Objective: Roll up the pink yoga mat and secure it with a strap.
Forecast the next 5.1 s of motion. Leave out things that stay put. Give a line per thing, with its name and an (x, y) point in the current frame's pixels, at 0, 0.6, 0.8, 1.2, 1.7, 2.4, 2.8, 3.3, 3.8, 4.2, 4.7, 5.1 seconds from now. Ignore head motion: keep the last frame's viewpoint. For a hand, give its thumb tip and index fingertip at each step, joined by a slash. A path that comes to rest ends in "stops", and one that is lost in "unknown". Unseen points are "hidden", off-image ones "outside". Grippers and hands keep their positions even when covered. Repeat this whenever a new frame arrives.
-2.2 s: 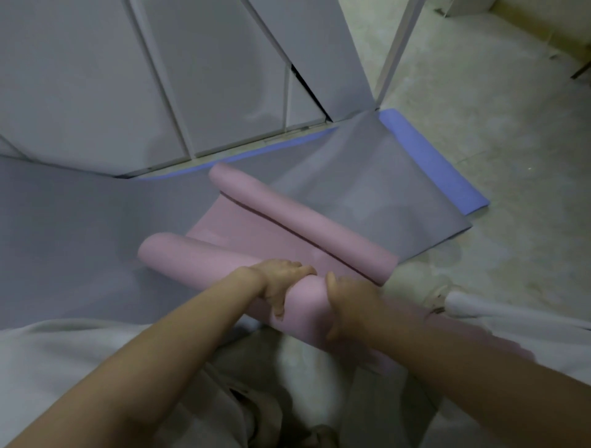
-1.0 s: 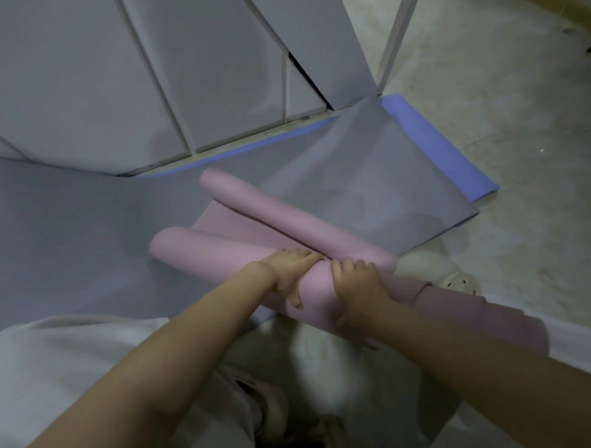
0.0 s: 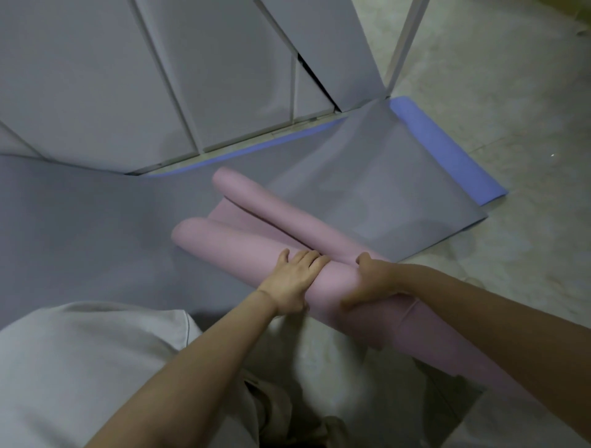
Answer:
pink yoga mat: (337, 286) (337, 289) (341, 288) (354, 306) (352, 290) (362, 306) (363, 299) (343, 229) (308, 287) (309, 298) (307, 279) (311, 280)
left hand: (306, 302)/(326, 255) (307, 298)/(332, 255) (311, 301)/(333, 256) (325, 325)/(345, 264) (339, 308)/(364, 261) (330, 323)/(364, 264) (321, 315)/(349, 264) (316, 258)/(337, 207) (292, 324)/(315, 277) (281, 337)/(301, 276) (304, 296)/(326, 255) (304, 296)/(325, 251)
right hand: (337, 303)/(361, 252) (348, 316)/(349, 251) (358, 322)/(366, 269) (355, 327)/(368, 296) (359, 317)/(375, 276) (362, 323)/(377, 281) (361, 313)/(370, 280) (359, 265)/(365, 201) (336, 327)/(334, 274) (330, 327)/(329, 281) (330, 315)/(334, 259) (328, 302)/(338, 263)

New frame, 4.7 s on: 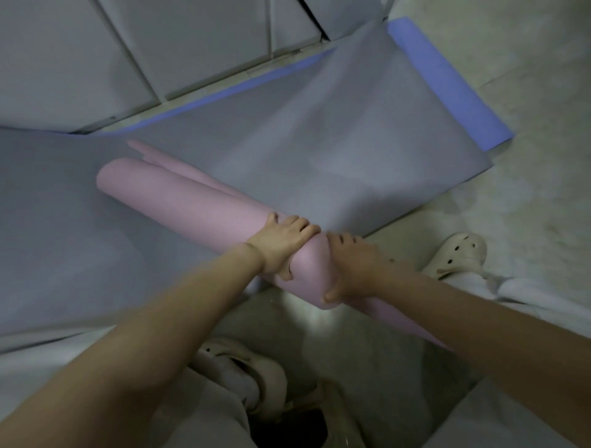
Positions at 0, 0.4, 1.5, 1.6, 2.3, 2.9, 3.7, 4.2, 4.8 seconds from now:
pink yoga mat: (295, 254) (300, 255) (304, 254) (309, 257) (315, 259) (320, 259) (339, 246) (344, 256) (339, 257)
left hand: (293, 273)/(316, 225) (294, 272)/(315, 220) (293, 270)/(325, 220) (293, 269)/(318, 218) (283, 270)/(314, 217) (289, 274)/(320, 209) (309, 262)/(328, 207) (311, 271)/(331, 213) (298, 265)/(327, 210)
right hand: (323, 295)/(325, 230) (321, 280)/(330, 233) (320, 286)/(334, 230) (323, 282)/(338, 235) (314, 278)/(336, 229) (327, 270)/(349, 227) (331, 263)/(358, 214) (339, 260)/(367, 223) (321, 257)/(347, 238)

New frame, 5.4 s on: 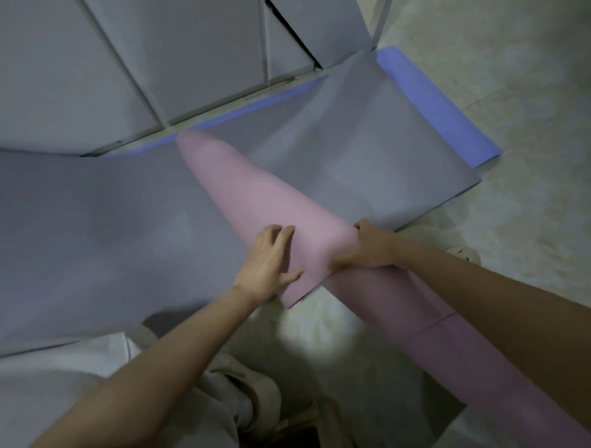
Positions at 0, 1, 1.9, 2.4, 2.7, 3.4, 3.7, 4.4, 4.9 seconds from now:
pink yoga mat: (342, 263) (271, 204) (270, 91) outside outside outside hidden hidden outside
left hand: (303, 270)/(289, 224) (253, 190)/(247, 192) (217, 105)/(245, 118) (178, 73)/(216, 80) outside outside unknown
right hand: (325, 264)/(355, 231) (286, 257)/(304, 225) (294, 153)/(321, 122) (256, 108)/outside (272, 105)/(319, 2) outside unknown

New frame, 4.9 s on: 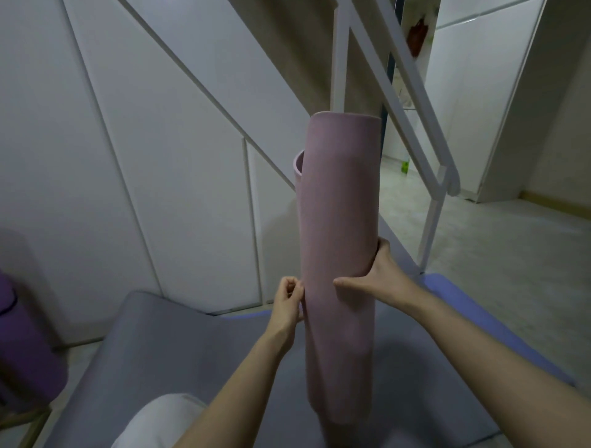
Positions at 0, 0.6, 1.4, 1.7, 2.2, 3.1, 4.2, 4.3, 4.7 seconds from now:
pink yoga mat: (340, 268) (320, 275) (328, 302) (331, 300) (336, 338) (342, 358) (293, 357) (290, 356) (244, 309)
left hand: (303, 282)/(304, 291) (270, 186)/(298, 196) (284, 194)/(304, 203) (286, 196)/(300, 199) (303, 254)/(317, 257) (325, 274)/(319, 255) (261, 281)/(257, 273) (259, 282)/(256, 274) (211, 265)/(203, 251)
right hand: (332, 280)/(369, 232) (313, 259)/(346, 215) (318, 245)/(359, 176) (319, 213)/(339, 153) (340, 301)/(348, 245) (374, 275)/(365, 274) (303, 345)/(282, 287) (299, 330)/(285, 289) (252, 294)/(243, 277)

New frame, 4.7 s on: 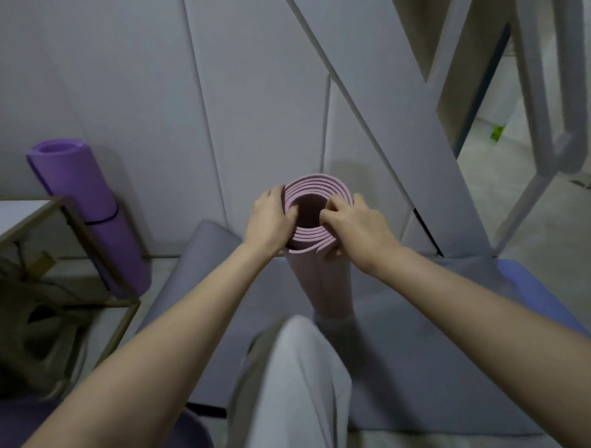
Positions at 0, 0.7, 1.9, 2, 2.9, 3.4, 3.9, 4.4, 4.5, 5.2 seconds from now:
pink yoga mat: (321, 254) (211, 299) (208, 340) (208, 338) (222, 301) (290, 277) (318, 281) (327, 280) (329, 278) (326, 286)
black elastic strap: hidden hidden hidden outside (127, 289) (217, 258) (273, 220) (294, 217) (301, 215) (309, 205)
left hand: (293, 205)/(285, 190) (170, 306)/(159, 289) outside outside (77, 307)/(99, 308) (192, 236)/(195, 240) (280, 224)/(282, 227) (301, 248)/(306, 217) (308, 245)/(310, 213) (326, 217)/(323, 205)
right hand: (333, 241)/(326, 222) (244, 354)/(229, 330) (198, 363)/(187, 355) (197, 362)/(184, 354) (217, 312)/(210, 298) (306, 264)/(293, 245) (338, 272)/(321, 253) (316, 254)/(325, 236) (323, 247)/(334, 231) (347, 207)/(336, 219)

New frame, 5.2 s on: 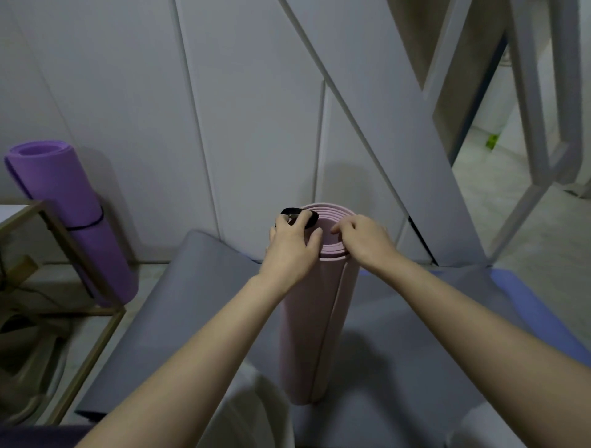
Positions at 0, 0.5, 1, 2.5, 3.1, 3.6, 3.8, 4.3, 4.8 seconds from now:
black elastic strap: (300, 216) (293, 224) (305, 229) (323, 223) (338, 226) (337, 226) (334, 229) (332, 238) (330, 235)
left hand: (318, 230)/(314, 216) (324, 240)/(322, 249) (280, 220)/(280, 208) (303, 224)/(289, 213) (293, 225)/(289, 219) (287, 225)/(291, 219) (284, 226)/(295, 223) (298, 214)/(295, 229) (288, 219)/(294, 231)
right hand: (340, 219)/(328, 232) (323, 226)/(325, 246) (332, 226)/(336, 230) (344, 196)/(343, 227) (367, 228)/(361, 223) (371, 228)/(369, 218) (367, 226)/(375, 224) (333, 224)/(343, 240) (343, 210)/(342, 232)

